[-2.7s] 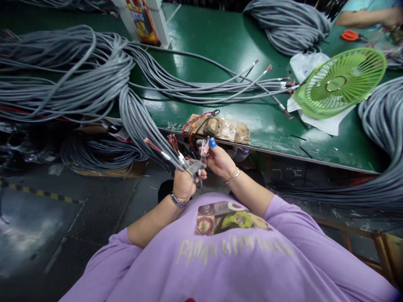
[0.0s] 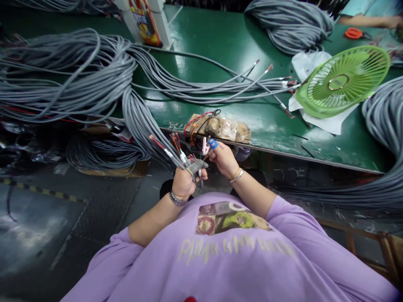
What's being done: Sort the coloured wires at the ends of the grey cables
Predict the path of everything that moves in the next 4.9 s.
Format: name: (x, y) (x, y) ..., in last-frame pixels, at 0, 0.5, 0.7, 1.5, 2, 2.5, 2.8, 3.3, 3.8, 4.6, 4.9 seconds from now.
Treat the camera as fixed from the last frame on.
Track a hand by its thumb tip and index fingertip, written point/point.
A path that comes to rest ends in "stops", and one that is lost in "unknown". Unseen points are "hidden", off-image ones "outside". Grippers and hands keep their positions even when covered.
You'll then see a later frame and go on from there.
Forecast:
left hand: (203, 161)/(205, 165) (206, 161)/(206, 165) (205, 164)/(205, 168) (205, 168)/(203, 173) (202, 169)/(200, 175) (198, 166)/(199, 170) (200, 165)/(201, 169) (207, 161)/(207, 167) (205, 165)/(204, 171) (206, 161)/(204, 165) (205, 164)/(204, 168)
right hand: (211, 139)/(212, 150) (214, 133)/(204, 146) (214, 138)/(204, 152) (205, 165)/(207, 165) (199, 165)/(204, 166) (206, 159)/(209, 163) (214, 138)/(207, 150) (211, 133)/(205, 145) (212, 136)/(204, 149) (211, 134)/(203, 146) (216, 134)/(204, 146)

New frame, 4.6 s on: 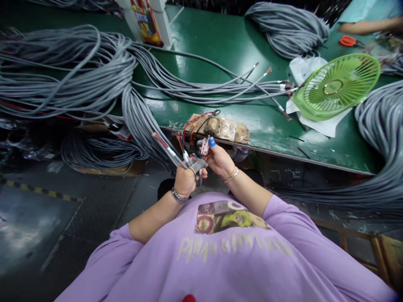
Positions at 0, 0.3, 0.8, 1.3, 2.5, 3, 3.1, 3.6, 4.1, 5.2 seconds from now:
left hand: (205, 161)/(203, 164) (205, 163)/(203, 167) (201, 159)/(203, 164) (200, 159)/(201, 163) (200, 159)/(200, 163) (202, 159)/(201, 163) (202, 158)/(201, 162) (202, 157)/(202, 163) (201, 162)/(201, 168) (199, 171)/(200, 176)
right hand: (211, 134)/(203, 146) (215, 134)/(204, 146) (211, 137)/(204, 148) (213, 133)/(201, 145) (211, 135)/(204, 145) (210, 134)/(202, 142) (209, 134)/(202, 143) (210, 136)/(204, 146) (214, 137)/(205, 147) (218, 155)/(220, 156)

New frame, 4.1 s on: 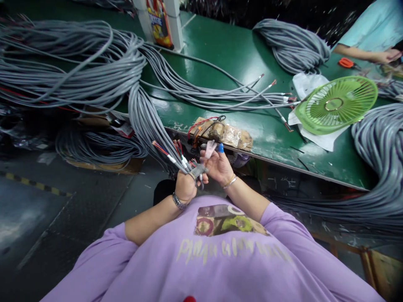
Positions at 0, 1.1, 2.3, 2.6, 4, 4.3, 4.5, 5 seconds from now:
left hand: (204, 166)/(204, 171) (201, 174)/(201, 179) (203, 173)/(202, 177) (203, 173)/(200, 179) (202, 169)/(200, 173) (200, 169)/(201, 175) (202, 172)/(202, 177) (203, 164)/(204, 167)
right hand: (219, 141)/(208, 150) (220, 160)/(222, 161) (220, 157)/(221, 158) (205, 172)/(204, 170) (205, 166)/(208, 169) (203, 166)/(205, 168) (201, 167)/(202, 169) (218, 138)/(208, 153)

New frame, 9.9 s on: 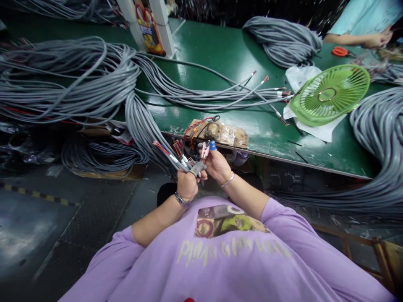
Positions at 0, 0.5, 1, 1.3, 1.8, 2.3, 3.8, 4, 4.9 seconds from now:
bundle of grey cables: (149, 138) (148, 138) (147, 141) (150, 145) (142, 153) (144, 148) (142, 142) (142, 144) (148, 142)
single grey cable: hidden hidden hidden hidden (204, 184) (204, 186) (186, 170) (191, 172) hidden
left hand: (202, 163)/(203, 169) (199, 169)/(200, 174) (201, 171)/(205, 169) (209, 183)/(210, 182) (195, 190)/(202, 183) (146, 190)/(156, 190) (151, 187)/(156, 185) (135, 177)/(147, 176) (200, 179)/(197, 184)
right hand: (211, 137)/(203, 149) (222, 141)/(209, 150) (216, 155)/(214, 158) (203, 181)/(201, 172) (211, 177)/(211, 175) (222, 172)/(223, 168) (200, 183)/(198, 185) (197, 185)/(197, 187) (195, 175)/(199, 172)

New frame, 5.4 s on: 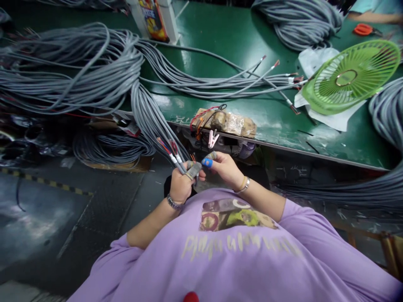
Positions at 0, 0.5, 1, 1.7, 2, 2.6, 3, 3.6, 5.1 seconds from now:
bundle of grey cables: (156, 128) (155, 126) (157, 126) (157, 124) stops
left hand: (201, 164)/(200, 170) (203, 162)/(202, 169) (203, 163)/(201, 172) (205, 165)/(202, 175) (204, 165)/(201, 174) (207, 158)/(203, 165) (211, 154)/(206, 160) (211, 157)/(205, 164) (210, 154)/(207, 161)
right hand: (203, 161)/(207, 163) (206, 161)/(211, 163) (206, 163)/(211, 165) (203, 161)/(207, 162) (214, 150)/(218, 156) (215, 130)/(208, 145) (220, 128)/(206, 141) (223, 128)/(206, 140) (219, 126)/(208, 138)

